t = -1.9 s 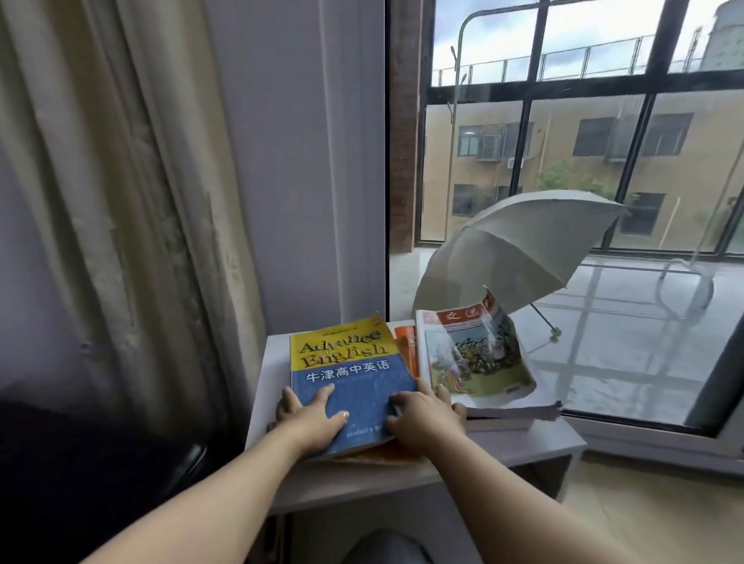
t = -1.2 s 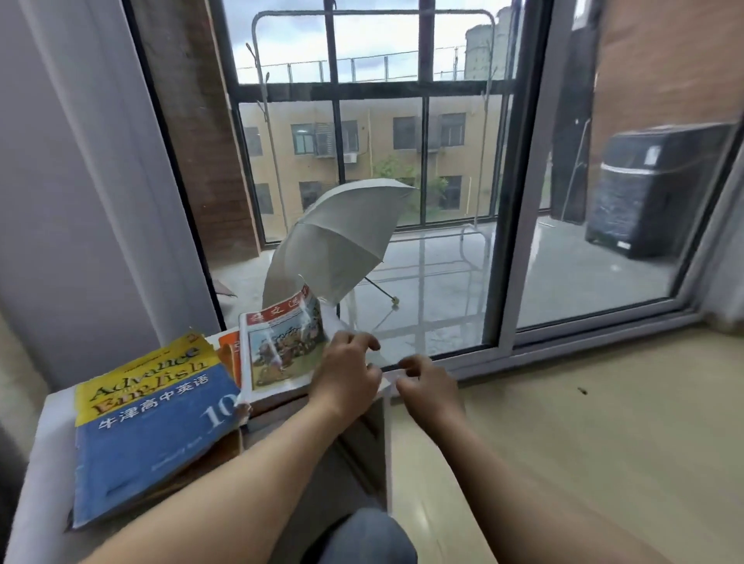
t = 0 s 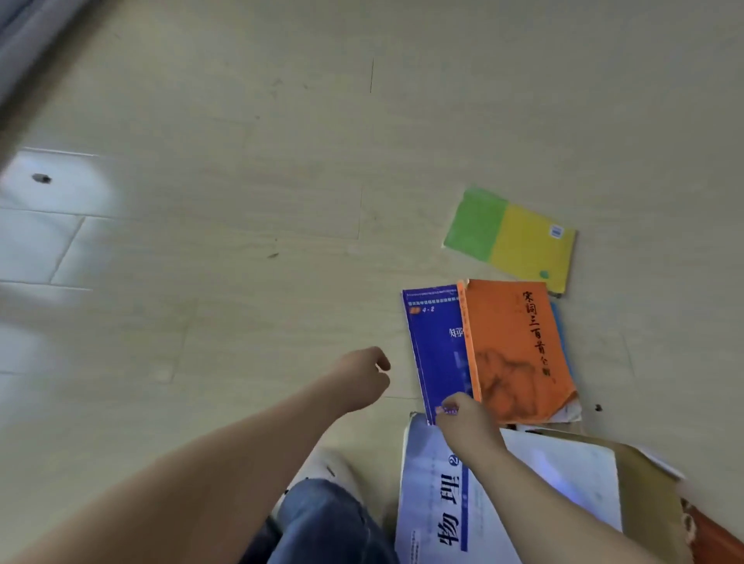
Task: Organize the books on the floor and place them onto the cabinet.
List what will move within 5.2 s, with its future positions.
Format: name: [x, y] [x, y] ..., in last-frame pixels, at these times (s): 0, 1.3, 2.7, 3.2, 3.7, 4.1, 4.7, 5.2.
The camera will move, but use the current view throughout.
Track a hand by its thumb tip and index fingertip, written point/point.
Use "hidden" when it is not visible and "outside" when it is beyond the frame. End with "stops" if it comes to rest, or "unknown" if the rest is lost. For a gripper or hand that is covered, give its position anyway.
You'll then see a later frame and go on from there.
yellow and green book: [509, 240] [507, 235] [388, 251] [361, 229] [382, 273] [397, 303] [372, 282] [357, 286]
orange Chinese poetry book: [517, 349] [517, 349] [513, 334] [460, 324] [430, 331] [455, 336] [376, 343] [381, 349]
dark blue textbook: [437, 347] [437, 347] [437, 347] [437, 347] [437, 347] [437, 347] [437, 347] [377, 381]
light blue and yellow English textbook 9: [561, 337] [561, 337] [561, 337] [561, 337] [561, 337] [561, 337] [561, 337] [500, 364]
left hand: [380, 371]/[386, 363] [388, 262]/[385, 259] [343, 272]/[323, 255] [313, 256]/[320, 248] unknown
right hand: [440, 411]/[439, 403] [459, 239]/[459, 238] [472, 361]/[497, 323] [404, 388]/[424, 352] [444, 344]/[481, 344] [478, 330]/[466, 343] [410, 313]/[406, 309] [441, 356]/[479, 332]

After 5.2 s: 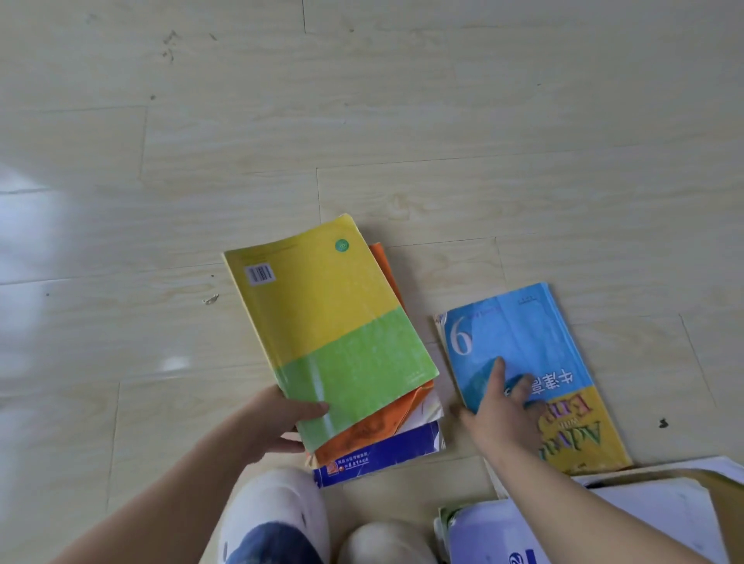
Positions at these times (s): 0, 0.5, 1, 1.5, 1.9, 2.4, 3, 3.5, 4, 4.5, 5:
yellow and green book: [331, 329] [345, 342] [260, 289] [377, 261] [324, 251] [326, 255] [236, 276] hidden hidden hidden hidden
orange Chinese poetry book: [378, 424] [368, 445] [311, 461] [367, 451] hidden hidden hidden hidden hidden hidden hidden
dark blue textbook: [381, 454] [378, 467] [389, 464] [380, 465] [390, 469] [390, 480] [353, 521] hidden hidden hidden hidden
light blue and yellow English textbook 9: [529, 378] [543, 372] [340, 340] [325, 348] [343, 367] [355, 369] [250, 559] hidden hidden hidden hidden
left hand: [327, 413]/[323, 398] [319, 377]/[286, 347] [303, 287]/[362, 310] [305, 367]/[263, 352] [333, 386]/[315, 374] [332, 377]/[325, 373] [254, 378]/[247, 393] unknown
right hand: [458, 398]/[502, 355] [499, 366]/[499, 361] [351, 289]/[340, 305] [406, 354]/[406, 339] [407, 366]/[420, 381] [398, 372]/[409, 374] [357, 380]/[368, 384] unknown

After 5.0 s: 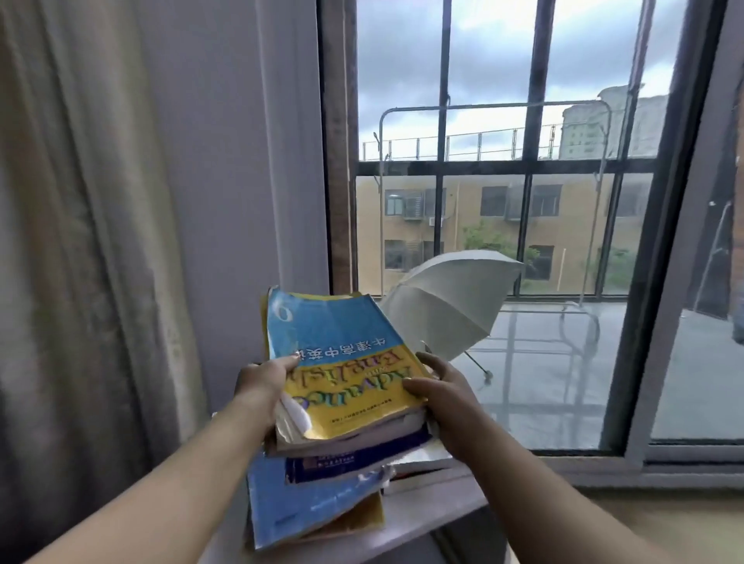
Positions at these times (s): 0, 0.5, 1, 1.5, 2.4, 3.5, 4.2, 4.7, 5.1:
yellow and green book: [265, 320] [286, 369] [296, 376] hidden hidden hidden hidden hidden hidden
dark blue textbook: [358, 457] [314, 517] [352, 505] hidden hidden hidden hidden hidden hidden
light blue and yellow English textbook 9: [339, 364] [311, 429] [315, 431] hidden hidden hidden hidden hidden hidden
left hand: [303, 356]/[292, 367] [285, 431]/[273, 399] [372, 430]/[370, 395] outside unknown
right hand: [399, 383]/[404, 356] [359, 444]/[374, 423] [424, 449]/[422, 454] outside unknown

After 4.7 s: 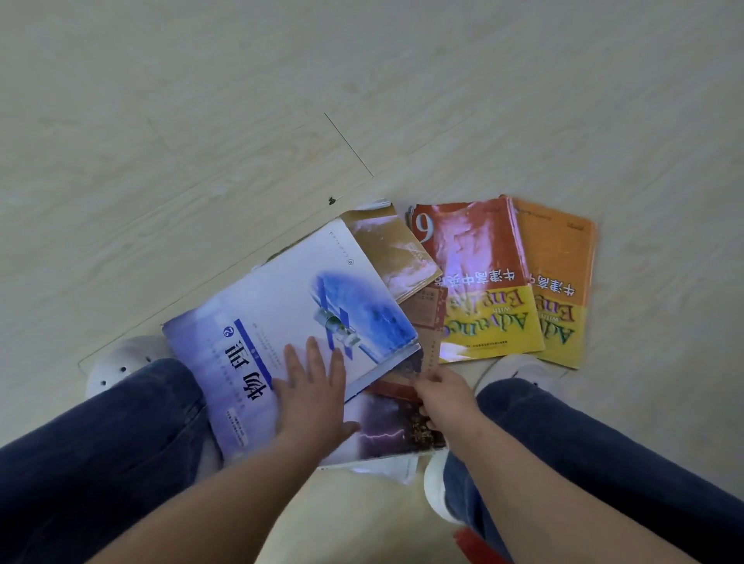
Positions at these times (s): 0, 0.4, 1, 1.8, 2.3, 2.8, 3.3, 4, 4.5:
blue and white physics textbook: [291, 331] [287, 292] [328, 261] [347, 225] [358, 326] [381, 327] [372, 316] [367, 304] [255, 280]
tan glossy book: [393, 248] [390, 246] [386, 252] [380, 259] [355, 306] [330, 352] [306, 396] [314, 375] [236, 324]
brown book with robed figure: [418, 343] [384, 345] [395, 352] [366, 332] hidden hidden hidden hidden [306, 350]
left hand: [351, 411]/[333, 343] [305, 336]/[312, 332] [373, 327]/[358, 281] [324, 256]/[345, 239] [283, 326]/[240, 312] [310, 348]/[300, 336] [265, 331]/[250, 350] [301, 336]/[301, 333] [170, 282]/[159, 306]
right hand: [415, 375]/[409, 374] [420, 370]/[416, 376] [433, 370]/[427, 373] [433, 347]/[421, 356] [423, 350]/[433, 356] [444, 351]/[450, 360] [444, 346]/[451, 358] [427, 345]/[440, 350] [357, 302]/[360, 304]

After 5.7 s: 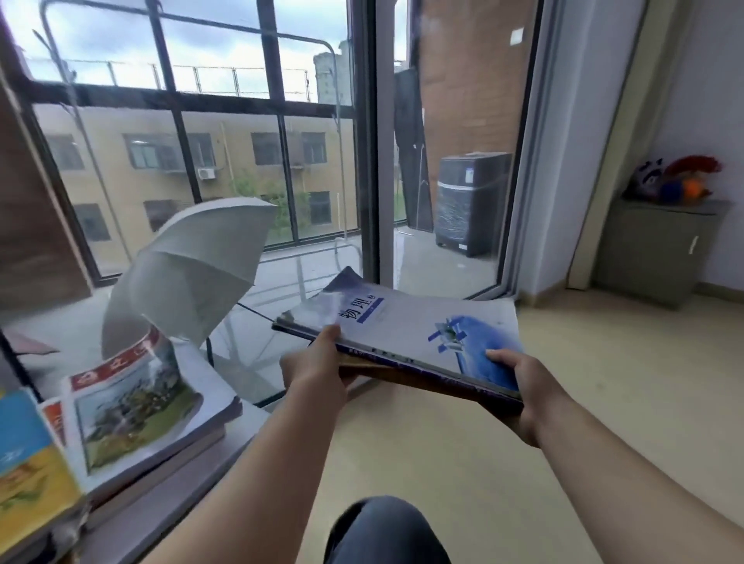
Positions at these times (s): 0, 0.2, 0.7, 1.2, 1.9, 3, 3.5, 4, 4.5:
blue and white physics textbook: [401, 331] [319, 311] [97, 372] [148, 377] [147, 376] hidden hidden hidden hidden
tan glossy book: [366, 364] [288, 355] hidden hidden hidden hidden hidden hidden hidden
brown book with robed figure: [424, 383] [344, 366] [102, 438] [132, 478] hidden hidden hidden hidden hidden
left hand: [344, 328]/[337, 341] [249, 317]/[242, 334] [14, 406]/outside [50, 441]/[34, 433] [149, 396]/[145, 358] outside outside outside outside
right hand: [478, 356]/[469, 356] [398, 327]/[391, 329] [150, 395]/[165, 401] [135, 428]/[149, 440] [203, 408]/[204, 436] outside outside outside outside

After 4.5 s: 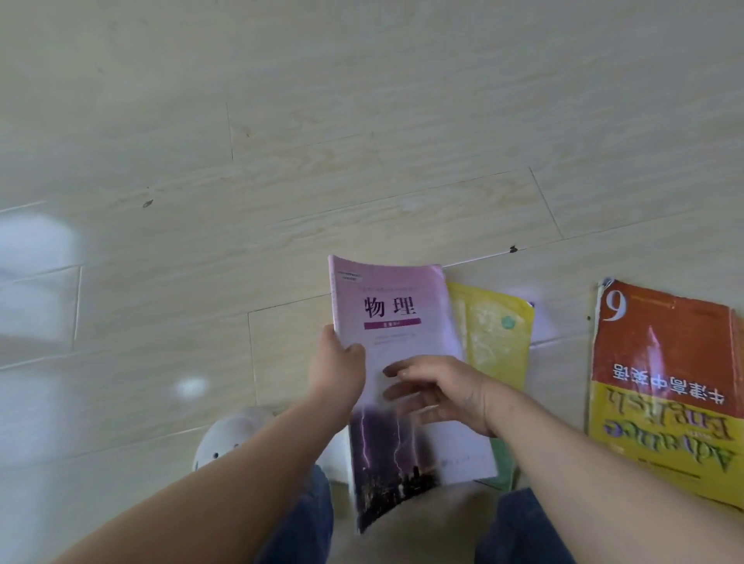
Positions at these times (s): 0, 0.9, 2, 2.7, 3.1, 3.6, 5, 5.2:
pink physics textbook with lightning: [405, 384] [475, 398] [494, 342] stops
yellow and green book: [494, 349] [397, 420] hidden hidden hidden hidden hidden hidden
red and yellow English textbook 6: [668, 384] [668, 384] [694, 390] [717, 382] [669, 351] [693, 310] [552, 326] [552, 326]
orange and yellow English textbook 5: outside outside outside outside outside outside [712, 375] [671, 364]
left hand: [351, 346]/[354, 330] [413, 370]/[403, 347] [494, 414]/[511, 340] [524, 385]/[509, 333] [616, 345]/[598, 363] [613, 359]/[581, 352] [612, 334]/[577, 329] [593, 354]/[577, 355]
right hand: [394, 375]/[381, 374] [524, 411]/[522, 401] [622, 427]/[643, 391] [653, 417]/[654, 385] [667, 377]/[674, 365] [723, 381]/[712, 377] [613, 368]/[615, 377] [625, 377]/[617, 387]

